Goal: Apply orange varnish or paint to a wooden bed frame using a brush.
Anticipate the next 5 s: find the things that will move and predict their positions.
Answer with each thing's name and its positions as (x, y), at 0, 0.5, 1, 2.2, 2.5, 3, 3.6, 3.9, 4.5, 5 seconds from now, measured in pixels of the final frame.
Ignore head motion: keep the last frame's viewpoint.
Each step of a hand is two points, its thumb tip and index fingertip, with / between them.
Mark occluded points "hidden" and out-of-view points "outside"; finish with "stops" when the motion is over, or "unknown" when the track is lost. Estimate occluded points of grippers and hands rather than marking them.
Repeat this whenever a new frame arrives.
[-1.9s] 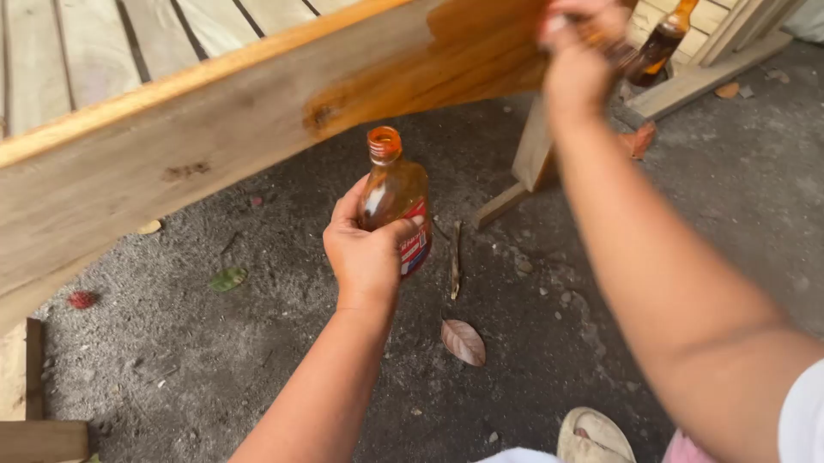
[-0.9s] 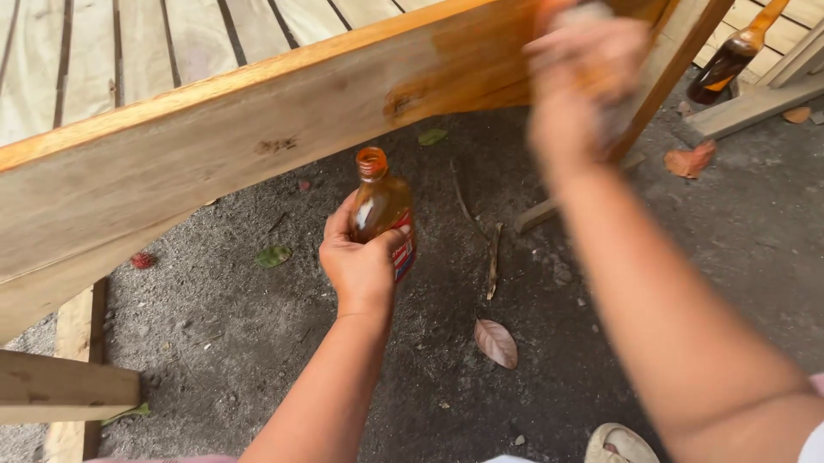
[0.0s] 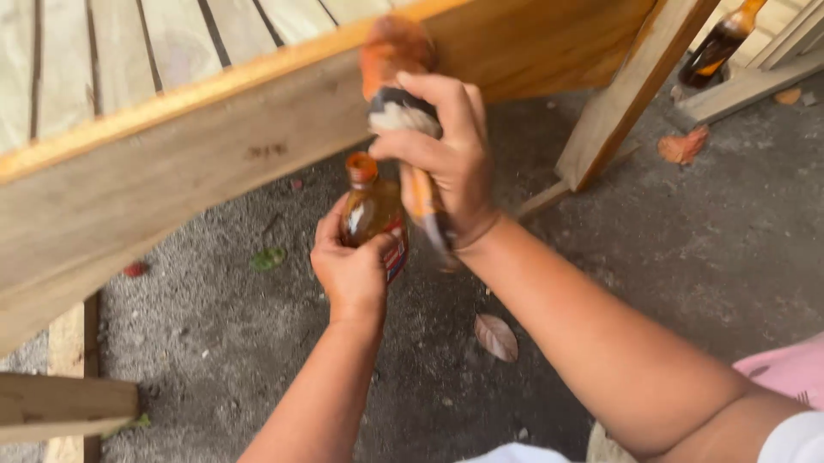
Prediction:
varnish bottle with red label: (373, 219) (362, 215) (392, 233) (369, 264) (389, 259) (441, 249) (455, 250) (448, 235) (453, 233) (446, 231)
paintbrush with orange bristles: (408, 135) (373, 143) (589, 116) (479, 246) (489, 238) (522, 211) (534, 218) (507, 224) (532, 208) (529, 188)
left hand: (395, 231)/(358, 195) (391, 228)/(356, 189) (408, 261)/(386, 211) (418, 257)/(390, 254) (439, 252)/(409, 250) (457, 262)/(439, 231) (459, 255)/(455, 227) (461, 238)/(444, 218) (453, 246)/(445, 212) (448, 244)/(444, 213)
right hand: (387, 137)/(376, 140) (348, 163)/(344, 166) (601, 108)/(609, 87) (477, 246)/(467, 226) (490, 237)/(477, 221) (527, 207)/(515, 191) (518, 217)/(526, 188) (510, 244)/(516, 195) (544, 207)/(529, 196) (533, 187)/(533, 180)

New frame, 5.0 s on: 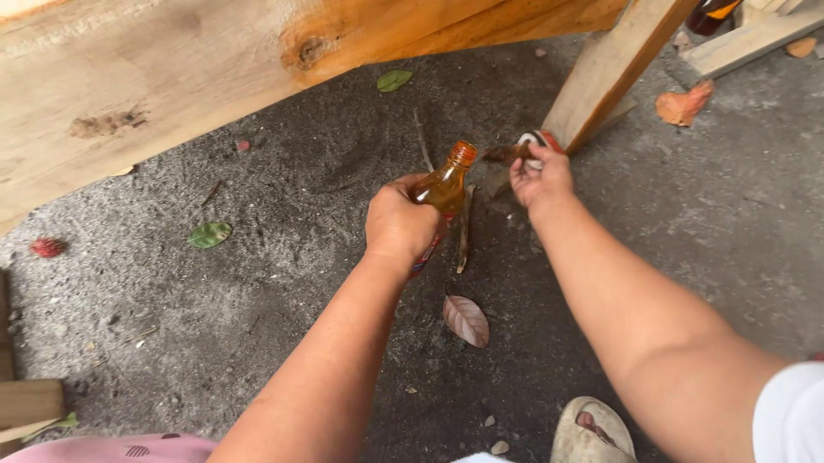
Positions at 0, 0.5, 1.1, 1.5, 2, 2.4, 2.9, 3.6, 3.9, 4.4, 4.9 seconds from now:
varnish bottle with red label: (436, 203) (432, 196) (439, 193) (439, 194) (447, 192) (459, 196) (462, 193) (459, 184) (453, 180) (448, 170) (445, 173)
paintbrush with orange bristles: (527, 149) (500, 152) (514, 134) (500, 141) (527, 140) (543, 134) (562, 81) (559, 160) (507, 156) (507, 118) (499, 144)
left hand: (440, 220)/(434, 180) (436, 220)/(427, 173) (442, 218)/(431, 170) (444, 221)/(432, 172) (453, 214)/(445, 170) (464, 217)/(455, 171) (472, 220)/(457, 164) (466, 212)/(453, 157) (458, 205)/(446, 149) (461, 201)/(441, 144) (455, 198)/(439, 146)
right hand: (532, 147)/(530, 140) (503, 154)/(514, 148) (513, 131)/(527, 122) (501, 141)/(514, 131) (539, 134)/(542, 128) (550, 126)/(555, 121) (577, 67)/(576, 56) (545, 168)/(559, 146) (502, 143)/(501, 156) (503, 103)/(510, 104) (484, 136)/(486, 146)

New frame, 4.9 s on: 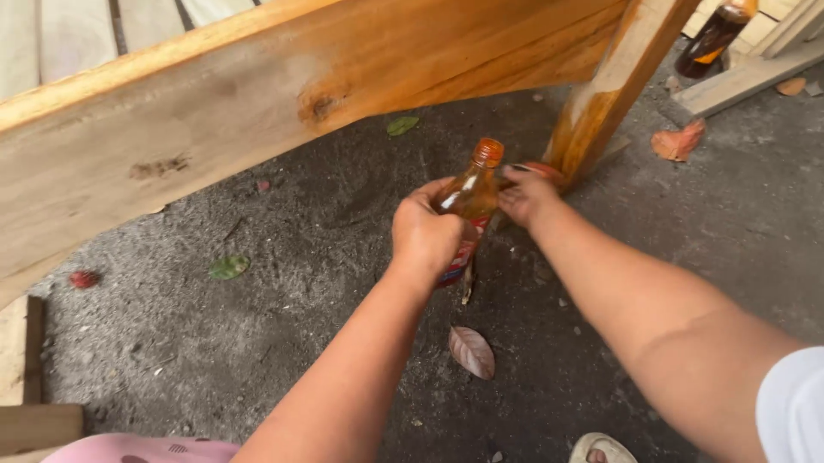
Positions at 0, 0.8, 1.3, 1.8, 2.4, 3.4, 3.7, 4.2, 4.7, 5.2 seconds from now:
varnish bottle with red label: (465, 208) (461, 207) (462, 202) (466, 206) (465, 199) (466, 195) (469, 191) (467, 190) (460, 188) (461, 184)
paintbrush with orange bristles: (520, 176) (527, 168) (526, 154) (526, 144) (586, 137) (651, 4) (566, 169) (634, 24) outside (601, 100)
left hand: (475, 231)/(460, 185) (472, 231)/(457, 184) (471, 230)/(458, 180) (476, 232)/(460, 184) (476, 223)/(461, 176) (475, 221)/(459, 172) (479, 218)/(463, 168) (476, 218)/(458, 167) (470, 212)/(453, 159) (471, 209)/(455, 155)
right hand: (505, 170)/(508, 179) (520, 168)/(524, 153) (518, 157)/(517, 153) (519, 134)/(520, 131) (574, 143)/(577, 139) (629, 24)/outside (550, 167)/(550, 169) (632, 5)/outside outside (605, 76)/(611, 78)

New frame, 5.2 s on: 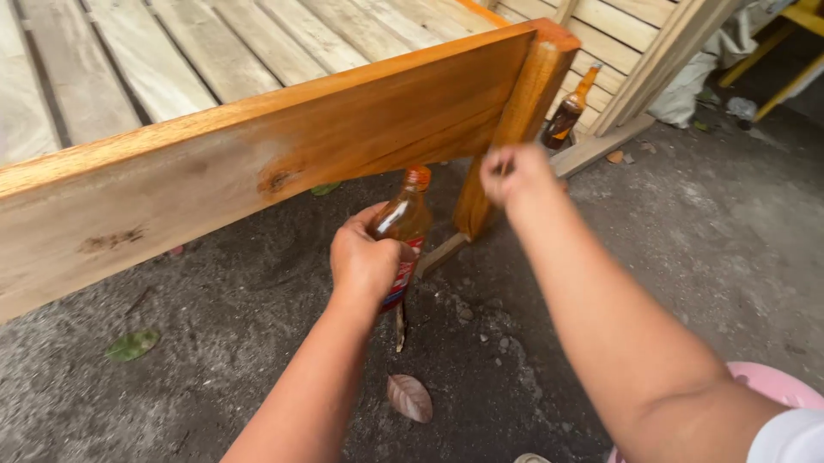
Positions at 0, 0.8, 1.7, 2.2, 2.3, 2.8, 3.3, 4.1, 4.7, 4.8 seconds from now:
varnish bottle with red label: (399, 233) (404, 230) (397, 236) (397, 242) (398, 239) (350, 253) (347, 258) (355, 271) (348, 279) (351, 280)
paintbrush with orange bristles: (502, 167) (528, 106) (536, 100) (494, 181) (497, 179) (426, 188) (450, 200) (406, 193) (436, 212) (432, 227)
left hand: (409, 255)/(393, 207) (417, 255)/(398, 208) (409, 259)/(390, 212) (409, 264)/(391, 217) (408, 263)/(389, 217) (366, 270)/(340, 230) (360, 278)/(338, 238) (362, 275)/(358, 243) (357, 279)/(358, 249) (364, 282)/(366, 252)
right hand: (504, 149)/(509, 151) (504, 106)/(517, 110) (521, 108)/(531, 109) (489, 189)/(487, 198) (492, 184)/(491, 191) (413, 210)/(413, 197) (481, 223)/(454, 186) (453, 180)/(443, 174) (438, 197)/(441, 201) (435, 204)/(438, 212)

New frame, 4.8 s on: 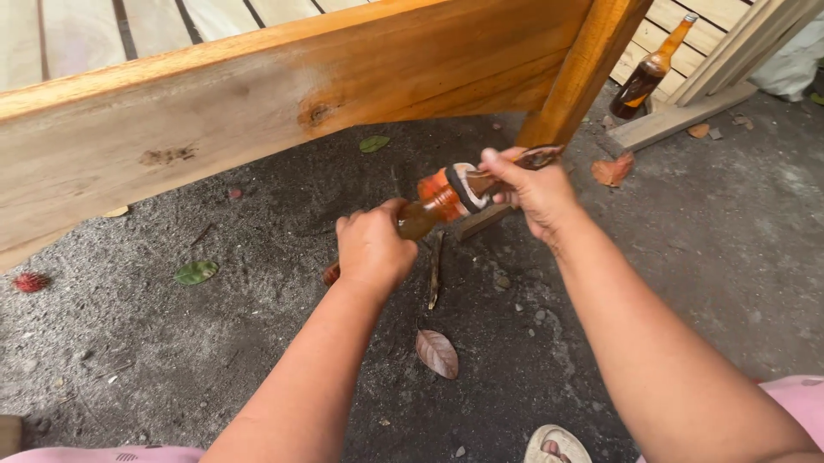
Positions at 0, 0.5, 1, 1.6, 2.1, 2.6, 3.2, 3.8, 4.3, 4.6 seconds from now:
varnish bottle with red label: (390, 234) (398, 230) (408, 207) (440, 202) (406, 223) (417, 215) (411, 208) (397, 217) (398, 214) (390, 219)
paintbrush with orange bristles: (478, 184) (497, 162) (518, 199) (505, 225) (531, 205) (488, 212) (477, 213) (516, 218) (482, 204) (466, 208)
left hand: (402, 237)/(407, 206) (400, 234)/(402, 207) (416, 227)/(395, 195) (472, 234)/(427, 186) (417, 255)/(401, 222) (421, 253)/(411, 210) (415, 245)/(408, 202) (402, 251)/(394, 215) (404, 247)/(393, 208) (396, 253)/(385, 213)
right hand: (483, 159)/(486, 168) (508, 126)/(514, 132) (512, 183)/(516, 187) (469, 211)/(456, 219) (526, 200)/(530, 185) (504, 215)/(494, 213) (492, 218)/(487, 212) (516, 214)/(525, 209) (484, 216)/(476, 201) (464, 223)/(473, 213)

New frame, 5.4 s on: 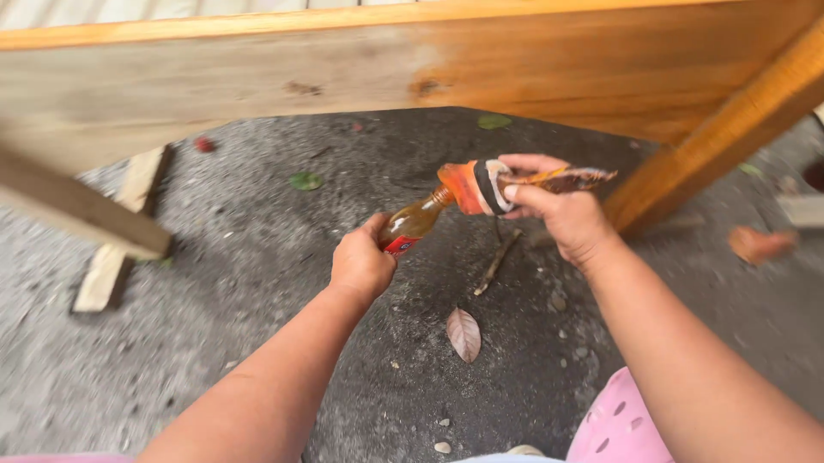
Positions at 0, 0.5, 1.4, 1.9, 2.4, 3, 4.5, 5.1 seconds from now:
varnish bottle with red label: (403, 230) (344, 247) (310, 266) (320, 270) (298, 265) (271, 198) (180, 170) (191, 186)
paintbrush with orange bristles: (505, 185) (452, 205) (429, 232) (428, 234) (405, 216) (432, 118) (427, 103) (384, 112)
left hand: (391, 249)/(392, 217) (336, 264)/(335, 242) (313, 283)/(311, 268) (312, 288)/(314, 271) (282, 283)/(276, 242) (266, 236)/(262, 181) (200, 215)/(176, 165) (205, 227)/(184, 181)
right hand: (512, 191)/(502, 163) (460, 206)/(445, 186) (443, 228)/(422, 214) (441, 231)/(423, 217) (412, 215)/(399, 181) (427, 114)/(473, 67) (419, 120)/(398, 110) (367, 109)/(369, 119)

